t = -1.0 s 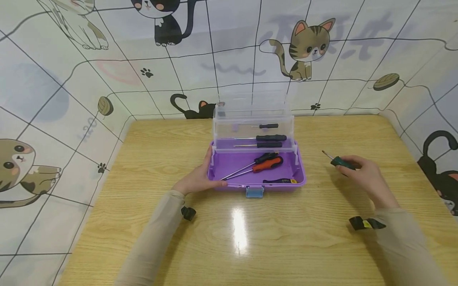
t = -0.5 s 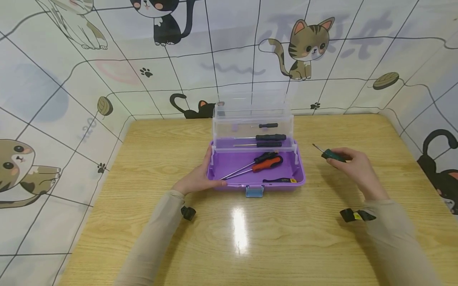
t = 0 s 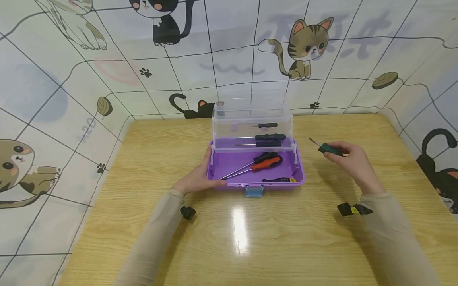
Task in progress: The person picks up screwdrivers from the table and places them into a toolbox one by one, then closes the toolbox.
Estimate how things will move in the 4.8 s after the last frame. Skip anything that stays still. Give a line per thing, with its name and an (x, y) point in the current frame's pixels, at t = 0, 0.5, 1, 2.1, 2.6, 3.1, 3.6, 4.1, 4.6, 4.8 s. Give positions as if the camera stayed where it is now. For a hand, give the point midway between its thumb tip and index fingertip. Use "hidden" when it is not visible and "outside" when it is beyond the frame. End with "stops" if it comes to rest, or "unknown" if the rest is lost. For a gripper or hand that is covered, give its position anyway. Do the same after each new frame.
stubby green-handled screwdriver: (328, 148) (323, 141) (319, 134) (303, 121) (298, 119) (285, 116) (274, 111) (262, 110) (256, 111) (254, 112)
right hand: (329, 148) (325, 141) (319, 134) (304, 122) (299, 121) (287, 118) (277, 113) (266, 111) (260, 113) (259, 111)

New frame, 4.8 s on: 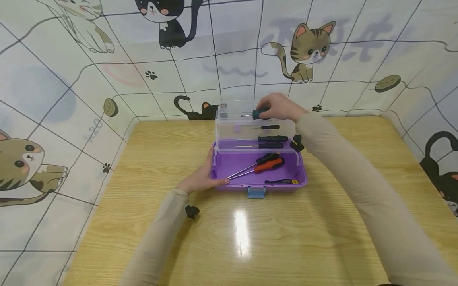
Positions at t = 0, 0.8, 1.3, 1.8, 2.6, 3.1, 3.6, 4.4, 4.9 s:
right hand: (262, 112) (288, 102) (297, 101) (298, 113) (294, 116) (292, 119) (291, 119) (291, 121) (291, 115)

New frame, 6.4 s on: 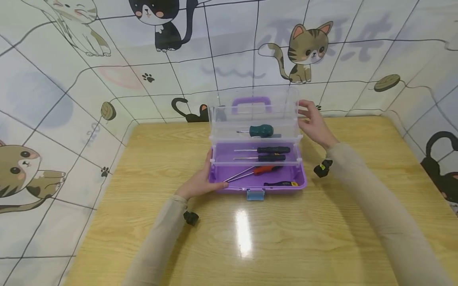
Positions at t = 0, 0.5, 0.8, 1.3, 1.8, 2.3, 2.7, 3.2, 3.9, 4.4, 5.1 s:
purple toolbox with clear lid: (256, 153) (257, 151) (256, 151) (257, 151) (257, 152) (257, 151) (256, 152) (257, 153) (258, 158) (257, 160) (257, 162)
left hand: (222, 165) (222, 166) (221, 166) (207, 149) (201, 119) (209, 104) (209, 107) (210, 118) (214, 141) (213, 151) (214, 167)
right hand: (300, 109) (302, 106) (307, 101) (306, 101) (307, 97) (308, 99) (308, 102) (308, 114) (306, 139) (306, 149) (306, 167)

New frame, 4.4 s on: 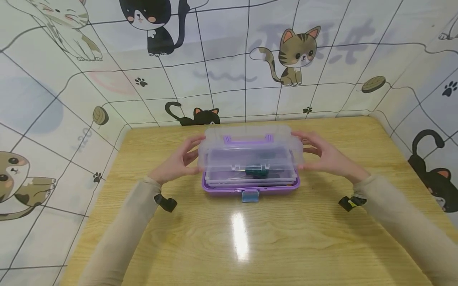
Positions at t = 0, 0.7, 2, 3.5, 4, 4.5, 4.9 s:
left hand: (207, 153) (208, 170) (217, 165) (218, 152) stops
right hand: (298, 150) (298, 167) (297, 162) (271, 192) (267, 197) (264, 202) (266, 197)

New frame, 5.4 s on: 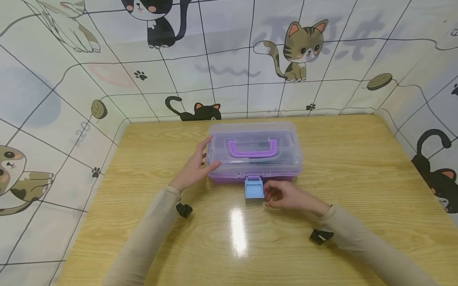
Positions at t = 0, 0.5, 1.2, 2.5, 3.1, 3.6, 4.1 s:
right hand: (268, 201) (266, 188) (263, 178) (261, 183) (260, 180) (259, 172) (261, 171)

